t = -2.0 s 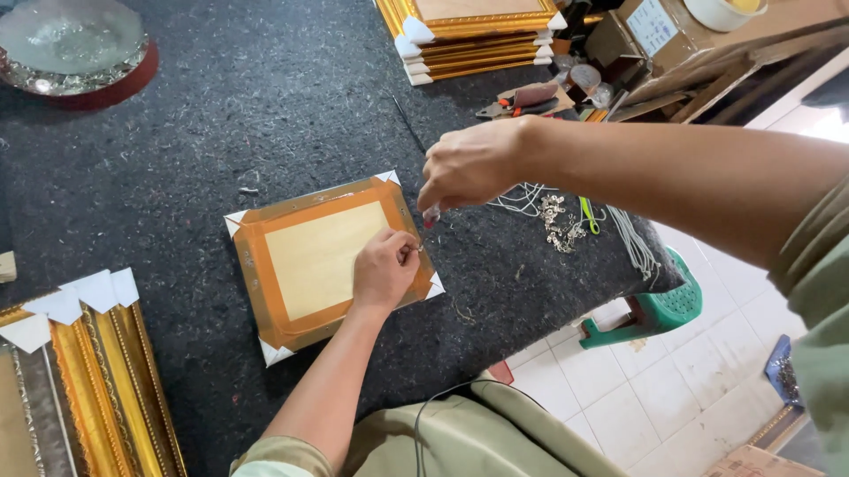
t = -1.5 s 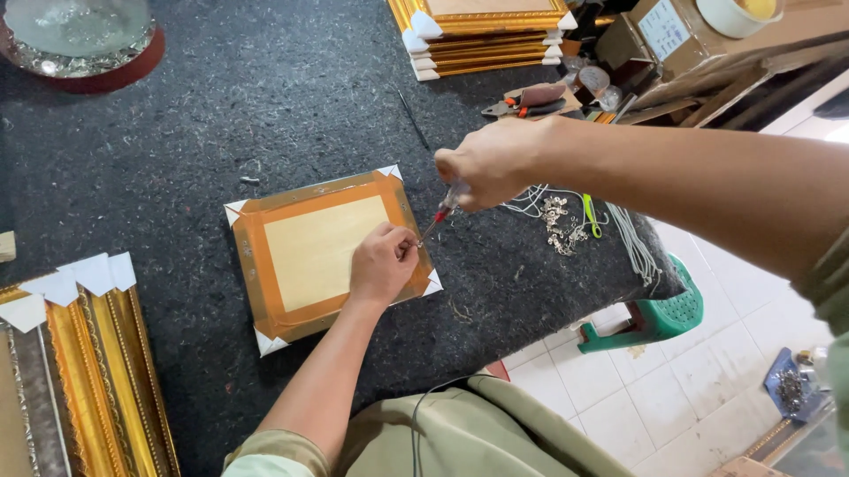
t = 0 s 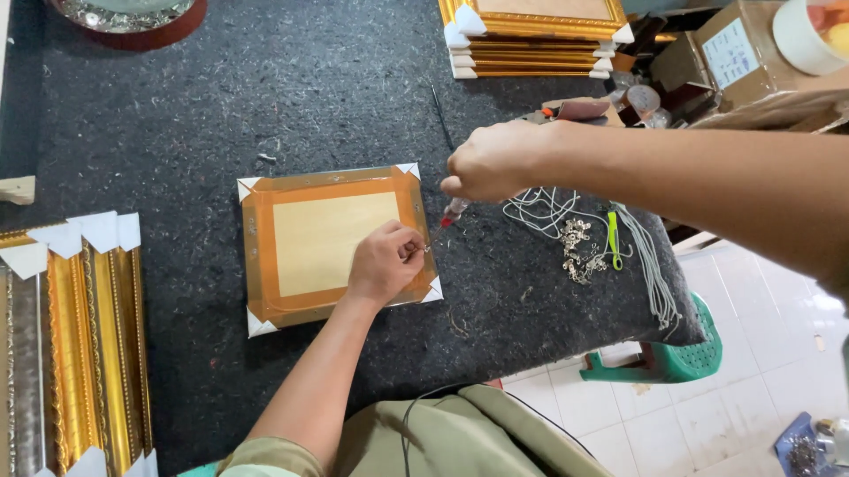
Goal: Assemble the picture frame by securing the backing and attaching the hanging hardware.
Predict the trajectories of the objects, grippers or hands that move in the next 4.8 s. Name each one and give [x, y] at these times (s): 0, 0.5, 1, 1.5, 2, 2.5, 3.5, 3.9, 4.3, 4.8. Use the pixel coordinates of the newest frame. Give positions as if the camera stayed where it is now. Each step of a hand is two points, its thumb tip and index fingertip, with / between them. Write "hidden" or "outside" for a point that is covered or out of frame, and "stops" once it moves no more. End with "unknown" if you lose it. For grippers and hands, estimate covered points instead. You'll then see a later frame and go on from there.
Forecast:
screwdriver with clear and red handle: [451, 215] [450, 218] [445, 211] [448, 214] [445, 215] [439, 218] [441, 219] [434, 222] [442, 215] [435, 223]
right hand: [451, 183]/[468, 186] [465, 205]/[456, 217] [453, 196]/[440, 184] [453, 209]/[446, 217] [473, 189]/[451, 198] [433, 202]/[443, 201] [430, 187]/[458, 197] [460, 187]/[444, 209] [439, 200]/[454, 202] [465, 188]/[440, 216]

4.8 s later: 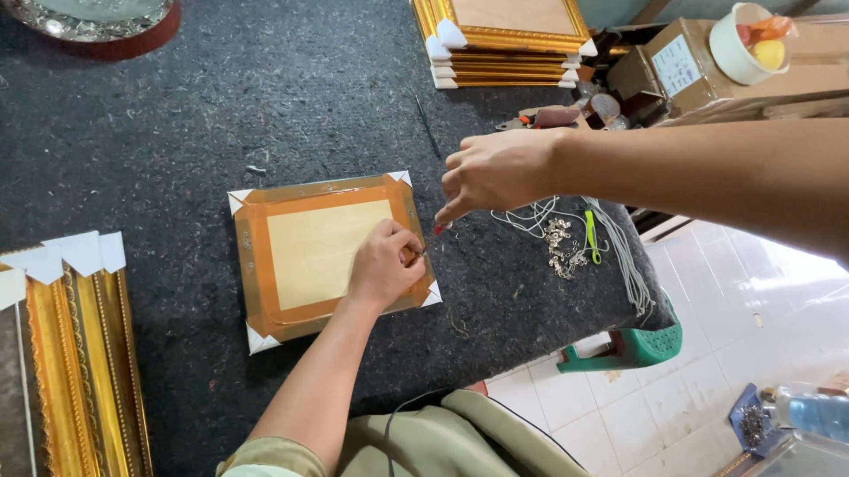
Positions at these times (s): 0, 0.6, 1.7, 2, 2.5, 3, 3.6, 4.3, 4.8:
small picture frame with taped backing: [334, 257] [334, 257] [334, 257] [334, 257] [334, 257] [334, 254] [330, 185] stops
screwdriver with clear and red handle: [442, 225] [450, 216] [451, 216] [440, 222] [450, 219] [458, 222] [400, 235] [380, 236] [378, 233]
small metal hanger with screw: [422, 253] [422, 252] [423, 252] [422, 254] [422, 253] [425, 254] [359, 257] stops
left hand: [421, 262]/[415, 253] [427, 261]/[416, 251] [421, 258]/[416, 253] [419, 261]/[416, 255] [418, 259]/[416, 254] [445, 286]/[403, 236] [347, 284]/[365, 232] [366, 270]/[347, 236] [368, 270]/[355, 259]
right hand: [470, 191]/[446, 218] [446, 192]/[469, 204] [467, 192]/[456, 193] [452, 211]/[446, 217] [450, 201]/[463, 199] [478, 204]/[462, 216] [426, 231]/[405, 220] [400, 227]/[384, 239] [381, 219]/[378, 227]

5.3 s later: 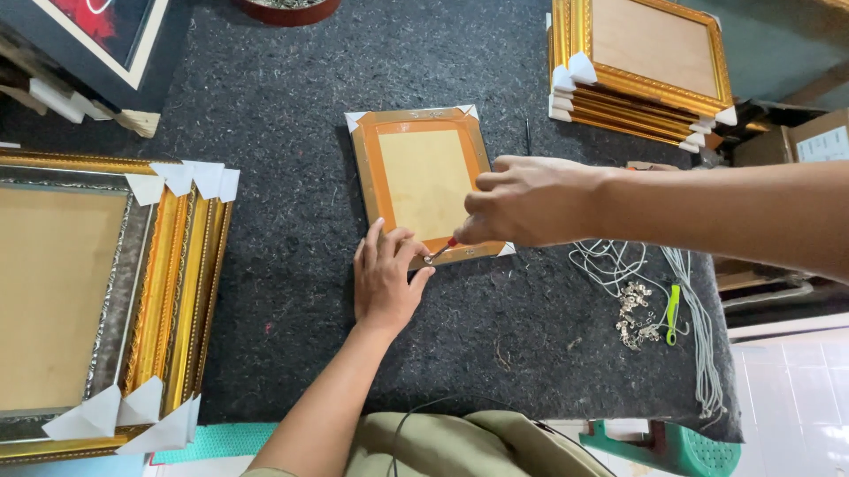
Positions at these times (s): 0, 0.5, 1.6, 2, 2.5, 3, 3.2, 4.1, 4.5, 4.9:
screwdriver with clear and red handle: [454, 241] [466, 244] [464, 246] [471, 244] [457, 238] [470, 248] [459, 251] [461, 250] [457, 249] [471, 249]
right hand: [494, 222]/[465, 234] [478, 235]/[470, 236] [479, 237]/[465, 242] [513, 249]/[488, 227] [462, 236]/[451, 240] [496, 263]/[485, 234] [493, 251]/[465, 258] [495, 251]/[476, 250] [477, 250]/[467, 259] [480, 255]/[489, 230]

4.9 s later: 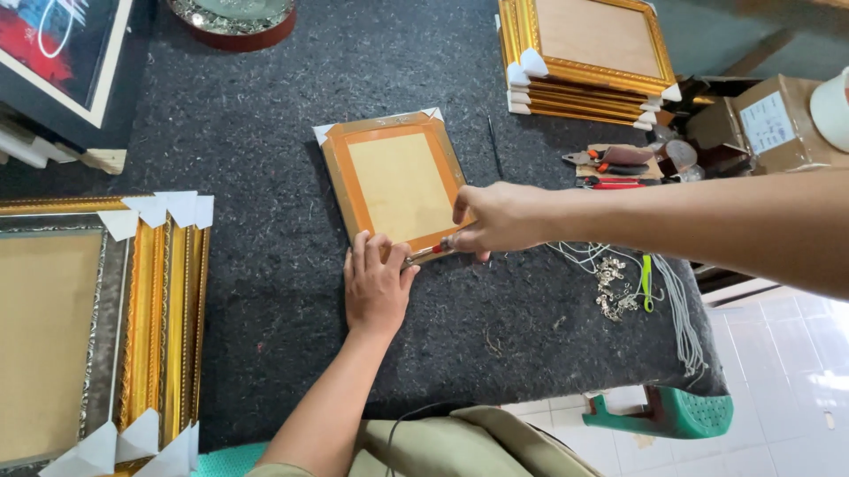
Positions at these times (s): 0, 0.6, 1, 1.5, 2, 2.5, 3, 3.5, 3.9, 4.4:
left hand: [418, 269]/[406, 256] [416, 271]/[404, 257] [415, 272]/[405, 260] [412, 273]/[406, 260] [409, 273]/[405, 258] [410, 271]/[406, 257] [404, 259]/[399, 260] [403, 263]/[400, 260] [407, 271]/[402, 260] [408, 270]/[403, 260]
right hand: [453, 249]/[459, 226] [442, 209]/[464, 221] [452, 244]/[450, 248] [474, 251]/[452, 211] [447, 204]/[484, 218] [454, 239]/[460, 243] [490, 247]/[465, 224] [460, 209]/[495, 219] [474, 239]/[454, 238] [480, 248]/[463, 217]

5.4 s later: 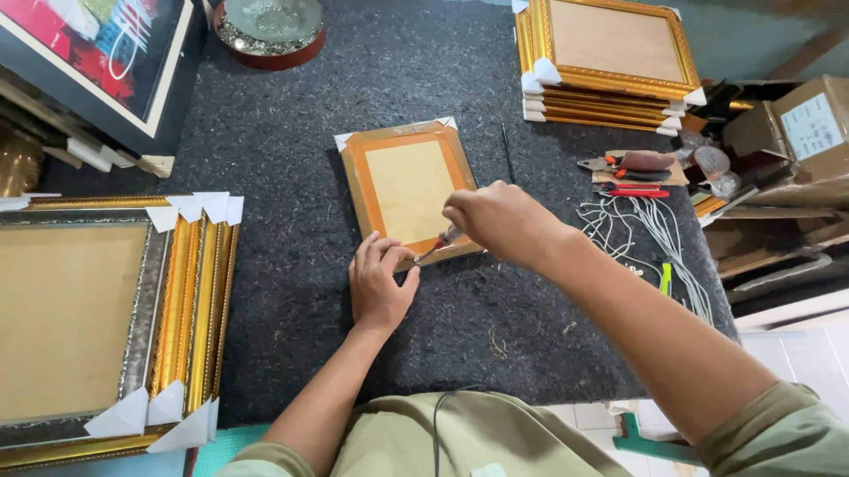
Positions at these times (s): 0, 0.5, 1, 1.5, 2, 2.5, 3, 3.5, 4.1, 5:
right hand: [449, 214]/[451, 213] [471, 243]/[447, 241] [453, 224]/[482, 223] [453, 218]/[468, 227] [448, 235]/[455, 239] [482, 238]/[453, 228] [448, 219]/[487, 223] [456, 224]/[461, 232] [471, 246]/[453, 250] [456, 221]/[473, 234]

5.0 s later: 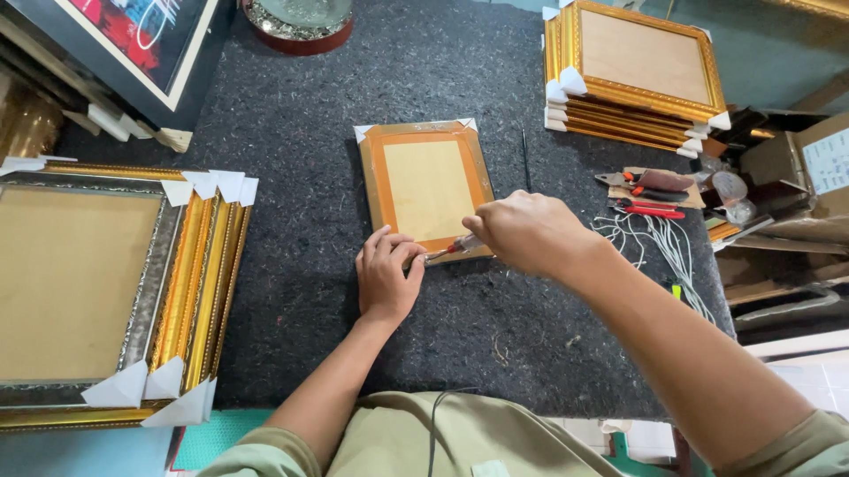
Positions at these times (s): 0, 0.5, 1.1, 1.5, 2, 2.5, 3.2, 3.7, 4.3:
right hand: [471, 220]/[487, 235] [473, 237]/[466, 227] [492, 242]/[471, 245] [477, 225]/[505, 246] [474, 234]/[481, 238] [495, 238]/[471, 241] [488, 253]/[461, 250] [490, 237]/[489, 223] [481, 220]/[503, 241]

